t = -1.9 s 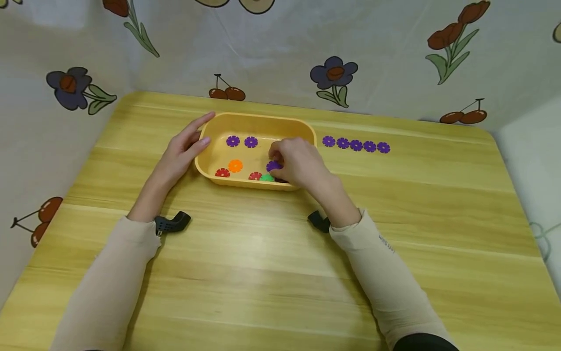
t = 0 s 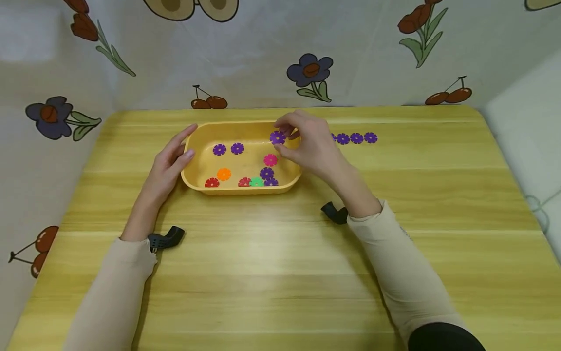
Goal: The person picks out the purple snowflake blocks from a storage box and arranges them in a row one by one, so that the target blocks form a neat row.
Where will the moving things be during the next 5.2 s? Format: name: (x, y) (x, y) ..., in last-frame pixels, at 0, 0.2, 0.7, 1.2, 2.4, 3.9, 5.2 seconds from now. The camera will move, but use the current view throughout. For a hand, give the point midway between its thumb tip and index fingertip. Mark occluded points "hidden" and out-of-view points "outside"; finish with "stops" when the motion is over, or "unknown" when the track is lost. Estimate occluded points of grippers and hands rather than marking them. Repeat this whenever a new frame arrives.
purple snowflake block: (277, 137) (309, 126) (373, 123) (386, 133) hidden (382, 140) (382, 140)
purple snowflake block: (266, 174) (266, 174) (266, 174) (266, 174) (266, 174) (264, 174) (265, 141)
right hand: (280, 136) (312, 125) (376, 120) (391, 132) (333, 124) (265, 178) (266, 142)

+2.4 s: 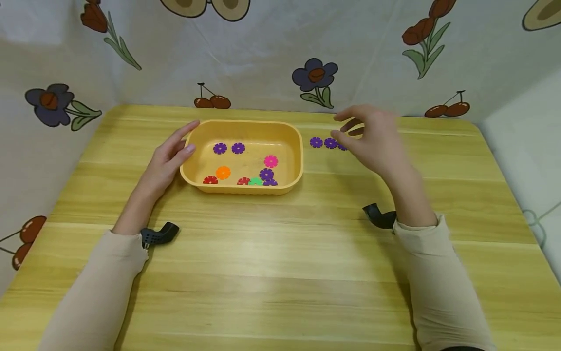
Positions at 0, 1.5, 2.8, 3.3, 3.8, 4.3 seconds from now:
purple snowflake block: (266, 175) (265, 174) (268, 140) (306, 137) (350, 131) (392, 140)
right hand: (337, 127) (265, 178) (269, 142) (307, 137) (352, 130) (394, 137)

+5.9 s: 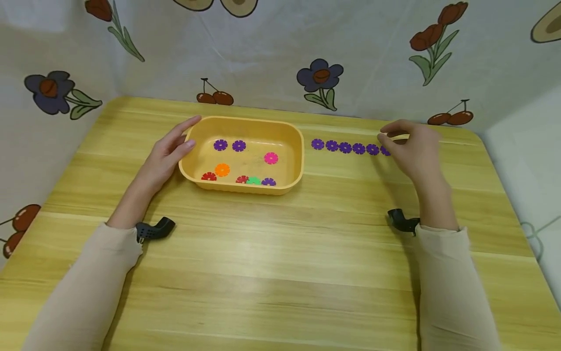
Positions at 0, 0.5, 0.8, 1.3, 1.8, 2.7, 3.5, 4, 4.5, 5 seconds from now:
purple snowflake block: (268, 182) (268, 182) (268, 182) (268, 182) (268, 182) (265, 177) (265, 171) (265, 171) (264, 163) (270, 153)
right hand: (385, 134) (354, 124) (328, 123) (282, 145) (271, 178) (267, 179) (266, 174) (267, 173) (265, 165) (268, 157)

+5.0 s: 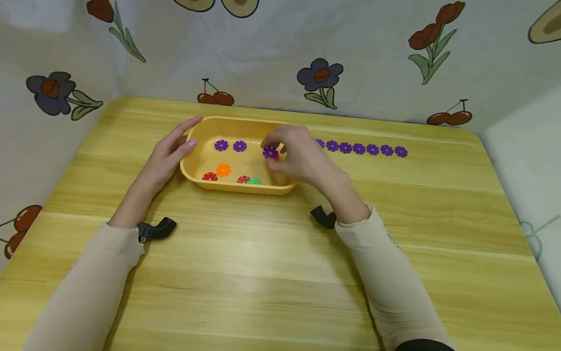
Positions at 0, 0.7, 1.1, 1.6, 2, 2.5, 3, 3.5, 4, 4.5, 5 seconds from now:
purple snowflake block: (271, 152) (305, 142) (338, 142) (388, 144) (417, 147) (421, 154) (418, 154) stops
right hand: (269, 156) (302, 144) (339, 142) (388, 144) (417, 147) (422, 152) (418, 154) (417, 147) (397, 139) (364, 131) (337, 124)

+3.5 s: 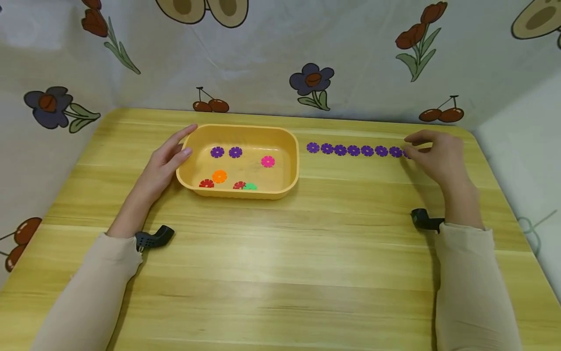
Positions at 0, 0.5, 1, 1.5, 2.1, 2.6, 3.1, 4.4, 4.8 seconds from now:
right hand: (410, 144) (389, 138) (356, 131) (330, 125) (295, 127) (253, 138) (234, 153) (234, 162) (233, 157)

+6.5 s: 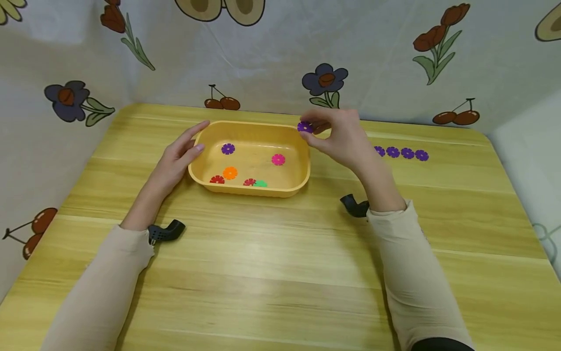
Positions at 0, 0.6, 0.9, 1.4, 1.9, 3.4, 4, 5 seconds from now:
purple snowflake block: (305, 128) (349, 133) (387, 136) (430, 139) (438, 151) hidden (436, 159) (436, 159)
right hand: (304, 129) (349, 133) (387, 135) (430, 137) (439, 150) (380, 124) (360, 125) (290, 127)

